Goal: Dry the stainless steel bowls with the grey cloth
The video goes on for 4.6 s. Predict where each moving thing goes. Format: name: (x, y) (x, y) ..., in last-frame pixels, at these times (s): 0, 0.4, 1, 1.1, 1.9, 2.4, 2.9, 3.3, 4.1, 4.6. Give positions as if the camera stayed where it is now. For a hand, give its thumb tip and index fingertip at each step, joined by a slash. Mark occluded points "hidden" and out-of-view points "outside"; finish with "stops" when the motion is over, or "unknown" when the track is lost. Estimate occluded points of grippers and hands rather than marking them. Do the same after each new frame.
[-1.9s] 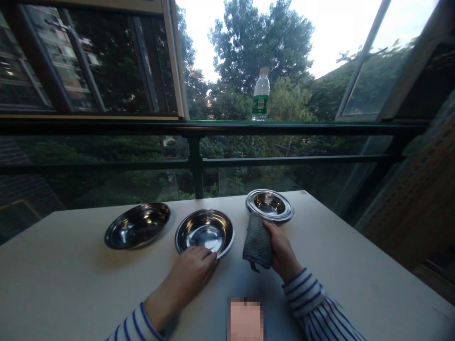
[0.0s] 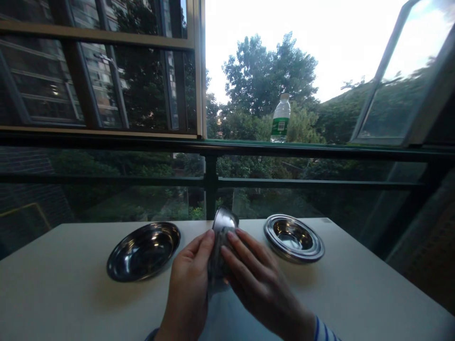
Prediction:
deep stainless steel bowl: (223, 244) (226, 246) (231, 252) (233, 260) (238, 272) (230, 258) (230, 253) (230, 254) (232, 262) (232, 262)
grey cloth: (224, 248) (225, 251) (225, 267) (232, 260) (243, 252) (228, 263) (230, 260) (230, 263) (238, 253) (238, 256)
left hand: (217, 234)/(220, 233) (220, 235)/(223, 236) (226, 241)/(229, 243) (229, 242)/(232, 242) (237, 249)/(244, 254) (226, 242)/(232, 241) (225, 243)/(229, 241) (226, 244)/(231, 243) (229, 245)/(233, 243) (230, 245)/(237, 242)
right hand: (231, 275)/(220, 253) (235, 276)/(222, 256) (237, 294)/(222, 278) (242, 285)/(227, 264) (253, 272)/(238, 251) (240, 285)/(231, 253) (242, 280)/(231, 255) (244, 281)/(231, 257) (247, 277)/(234, 253) (247, 278)/(235, 255)

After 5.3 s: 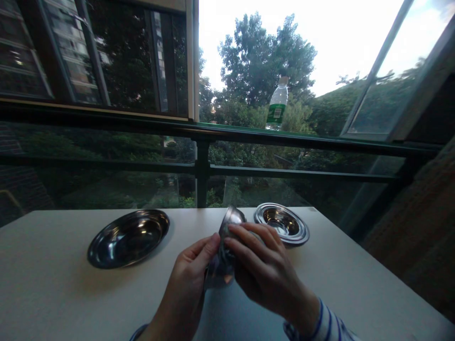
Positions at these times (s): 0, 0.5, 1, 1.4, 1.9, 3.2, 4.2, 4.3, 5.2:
grey cloth: (230, 247) (236, 243) (234, 251) (220, 250) (233, 241) (235, 247) (232, 245) (230, 247) (225, 256)
left hand: (222, 236)/(230, 235) (227, 240)/(235, 243) (229, 240)/(236, 244) (220, 236)/(224, 232) (221, 235)/(230, 235) (220, 234)/(229, 235) (220, 234)/(230, 233) (219, 234)/(229, 234) (222, 238)/(231, 242)
right hand: (237, 265)/(225, 245) (243, 259)/(231, 237) (243, 263)/(231, 243) (230, 270)/(217, 245) (238, 256)/(230, 231) (240, 269)/(228, 244) (236, 262)/(228, 235) (234, 268)/(227, 236) (232, 284)/(217, 260)

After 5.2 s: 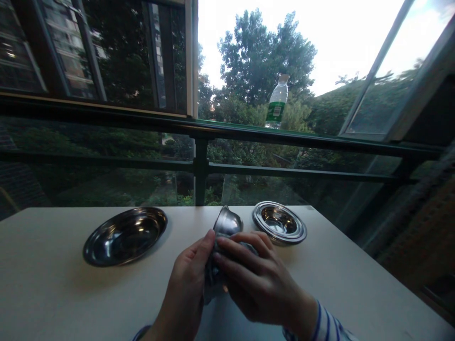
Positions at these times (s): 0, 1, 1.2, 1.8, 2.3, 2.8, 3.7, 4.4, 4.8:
deep stainless steel bowl: (224, 247) (225, 256) (224, 250) (224, 243) (228, 247) (234, 258) (224, 255) (223, 246) (224, 250)
grey cloth: (223, 254) (237, 246) (226, 258) (222, 263) (228, 256) (250, 227) (232, 250) (229, 253) (230, 257)
left hand: (220, 235)/(229, 239) (221, 237)/(231, 249) (223, 238)/(230, 244) (218, 235)/(227, 239) (227, 240)/(236, 246) (231, 242)/(236, 263) (221, 236)/(229, 247) (213, 233)/(220, 241) (216, 233)/(222, 248)
right hand: (230, 281)/(215, 257) (243, 253)/(230, 238) (236, 265)/(224, 248) (231, 282)/(217, 265) (239, 269)/(224, 249) (257, 234)/(244, 219) (240, 267)/(228, 244) (236, 268)/(225, 245) (238, 271)/(225, 250)

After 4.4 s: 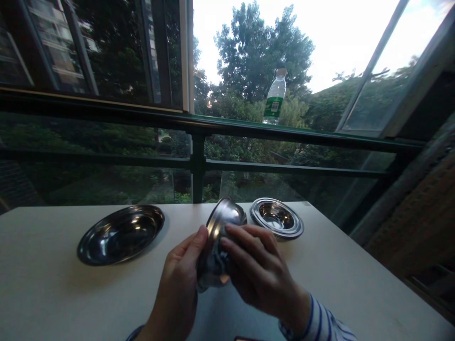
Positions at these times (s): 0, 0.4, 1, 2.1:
left hand: (210, 230)/(218, 238) (213, 230)/(219, 244) (216, 233)/(224, 247) (221, 238)/(229, 243)

